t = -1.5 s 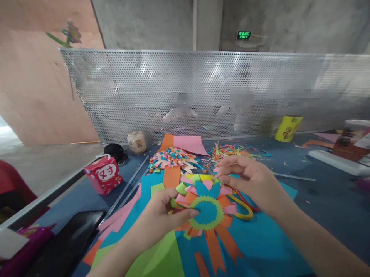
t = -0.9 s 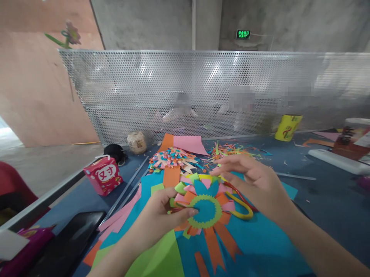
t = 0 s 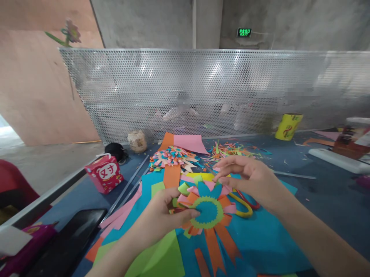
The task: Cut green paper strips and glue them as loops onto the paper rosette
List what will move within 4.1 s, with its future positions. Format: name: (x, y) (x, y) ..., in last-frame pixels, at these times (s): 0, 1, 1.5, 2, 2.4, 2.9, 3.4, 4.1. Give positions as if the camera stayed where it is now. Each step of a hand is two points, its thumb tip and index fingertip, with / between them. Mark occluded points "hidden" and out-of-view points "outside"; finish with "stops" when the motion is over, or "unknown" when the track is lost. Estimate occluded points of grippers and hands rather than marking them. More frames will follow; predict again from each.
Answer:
multicolored paper rosette: (206, 211) (182, 183) (184, 185) (183, 184) (184, 177) (203, 211) (170, 170) (156, 161)
left hand: (200, 212)/(198, 209) (173, 196)/(183, 197) (173, 204)/(185, 202) (174, 204)/(185, 199) (178, 189)/(177, 184) (196, 207)/(196, 200) (166, 171)/(165, 171) (145, 163)/(144, 161)
right hand: (219, 177)/(217, 167) (211, 189)/(221, 203) (210, 193)/(220, 203) (210, 190)/(220, 203) (225, 172)/(222, 160) (220, 171)/(214, 174) (214, 175)/(213, 177) (216, 169)/(222, 177)

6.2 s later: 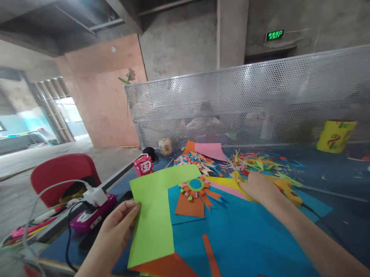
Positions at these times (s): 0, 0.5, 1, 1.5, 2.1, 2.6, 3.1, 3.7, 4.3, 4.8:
green paper sheet: (153, 212) (169, 181) (179, 170) (177, 169) (176, 175) (177, 174) (170, 160) (166, 160) (161, 166) (159, 167)
yellow and red handled scissors: (238, 178) (228, 177) (224, 178) (228, 178) (231, 179) (243, 172) (239, 173) (234, 175) stops
left hand: (146, 209)/(139, 207) (156, 177)/(152, 178) (169, 167)/(169, 163) (171, 175)/(170, 166) (169, 169)/(168, 166) (170, 171)/(170, 168) (164, 171)/(164, 167) (160, 170)/(159, 166) (154, 165)/(152, 162) (154, 166)/(153, 165)
right hand: (239, 180)/(245, 184) (221, 172)/(217, 187) (213, 183)/(217, 183) (212, 182)/(220, 180) (215, 181)/(222, 181) (227, 172)/(232, 171) (224, 174)/(230, 173) (219, 177)/(226, 177) stops

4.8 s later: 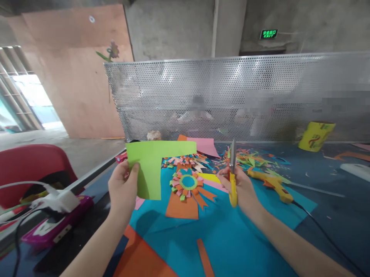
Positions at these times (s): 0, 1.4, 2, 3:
green paper sheet: (147, 165) (166, 173) (161, 174) (164, 177)
yellow and red handled scissors: (232, 175) (229, 176) (221, 191) (218, 196)
left hand: (140, 163)/(139, 162) (159, 169)/(156, 169) (153, 166)/(151, 165) (156, 169)/(156, 167)
right hand: (216, 177)/(224, 173) (215, 179)/(223, 176) (213, 202)/(215, 195) (217, 204)/(215, 191)

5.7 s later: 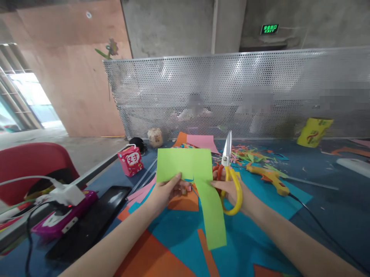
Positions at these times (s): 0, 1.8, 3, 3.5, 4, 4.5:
green paper sheet: (182, 165) hidden (185, 173) (187, 178) (181, 192) (177, 225)
yellow and red handled scissors: (226, 169) (216, 194) (214, 183) (214, 183) (211, 187) (207, 191)
right hand: (209, 180)/(213, 178) (206, 198)/(218, 200) (206, 188)/(217, 193) (204, 189)/(213, 192) unknown

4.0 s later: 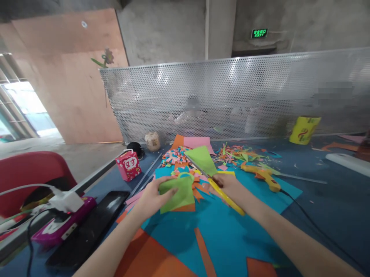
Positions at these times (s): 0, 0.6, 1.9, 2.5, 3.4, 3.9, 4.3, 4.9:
green paper sheet: (177, 194) (173, 226) stops
long green paper strip: hidden (197, 167) (204, 183) (164, 158) (154, 155) (163, 159) (157, 153) (168, 160)
yellow and red handled scissors: (206, 187) (203, 192) hidden (213, 182) (213, 184) stops
left hand: (175, 185)/(174, 178) (187, 153)/(190, 156) (204, 197)/(198, 206) (165, 163)/(166, 170) (168, 165)/(168, 174) stops

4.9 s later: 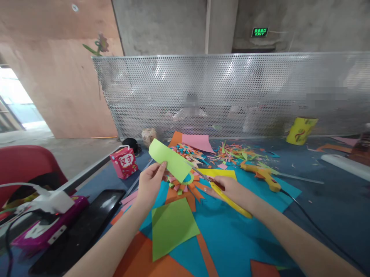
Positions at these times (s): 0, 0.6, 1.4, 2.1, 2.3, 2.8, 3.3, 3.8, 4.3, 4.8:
long green paper strip: (168, 158) (157, 152) (168, 156) (173, 161) (170, 157) (172, 160) (173, 159) (176, 162) (179, 163) (180, 164)
left hand: (168, 163)/(168, 173) (168, 163)/(169, 173) (172, 166)/(174, 174) (175, 167)/(176, 178) (178, 169)/(178, 180) (181, 170)/(180, 183) (183, 172)/(182, 185) (184, 173)/(183, 187) stops
right hand: (204, 190)/(212, 192) (204, 191)/(211, 194) (201, 189)/(205, 188) (201, 188)/(202, 182) (201, 188)/(203, 184) unknown

